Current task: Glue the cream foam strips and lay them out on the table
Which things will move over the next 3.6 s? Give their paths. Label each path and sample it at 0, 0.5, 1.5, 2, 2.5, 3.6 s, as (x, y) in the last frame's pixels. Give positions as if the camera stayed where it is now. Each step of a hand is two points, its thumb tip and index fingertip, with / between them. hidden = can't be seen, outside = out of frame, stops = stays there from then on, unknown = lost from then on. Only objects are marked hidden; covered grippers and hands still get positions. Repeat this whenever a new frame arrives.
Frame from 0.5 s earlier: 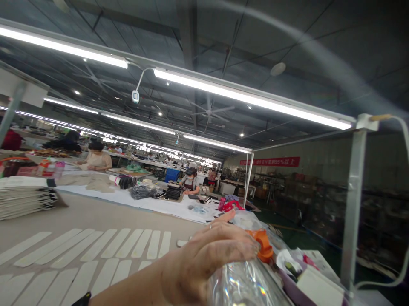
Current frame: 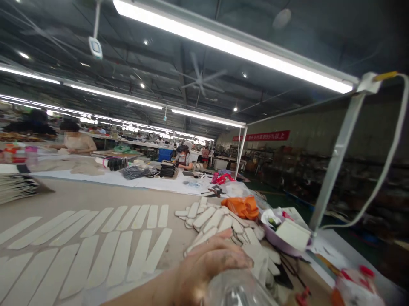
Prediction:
clear glass drinking bottle: (236, 291) outside outside outside (338, 267) (329, 272)
silver metal bottle lid: hidden outside outside outside (348, 249) (337, 257)

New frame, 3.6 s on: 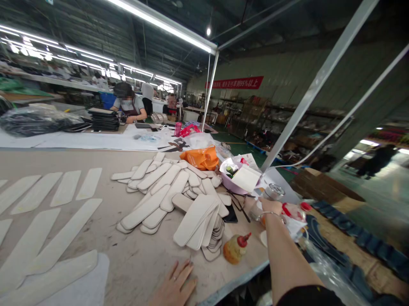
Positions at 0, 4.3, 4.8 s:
bunch of cream rounded panels: (197, 221) (184, 203) (175, 193)
right hand: (258, 196)/(273, 198) (184, 206)/(208, 201) (183, 210)/(191, 199)

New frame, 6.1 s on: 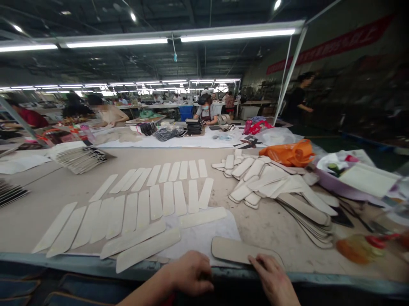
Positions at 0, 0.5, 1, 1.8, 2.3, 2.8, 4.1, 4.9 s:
cream foam strip: (180, 198) (180, 198) (181, 195) (212, 203) (232, 238) (241, 246) stops
left hand: (211, 288)/(213, 285) (179, 213)/(177, 218) (181, 213)/(179, 218) (196, 199)/(194, 193) (204, 232)/(201, 228) (211, 244)/(209, 249) (208, 250)/(208, 244) (211, 257)/(217, 253)
right hand: (264, 271)/(247, 257) (257, 269)/(241, 259) (250, 267)/(245, 249) (249, 236)/(240, 232) (265, 252)/(260, 253) (273, 253)/(272, 249) stops

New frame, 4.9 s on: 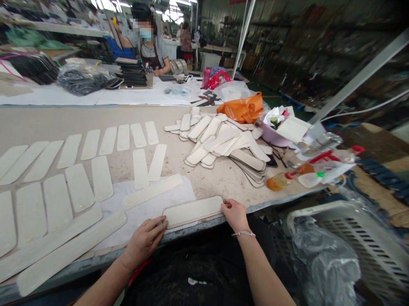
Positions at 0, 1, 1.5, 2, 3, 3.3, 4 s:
right hand: (225, 205)/(223, 202) (225, 205)/(223, 203) (225, 205)/(223, 202) (225, 205)/(225, 200) (215, 209)/(218, 197) (181, 235)/(183, 211) (201, 218)/(206, 201)

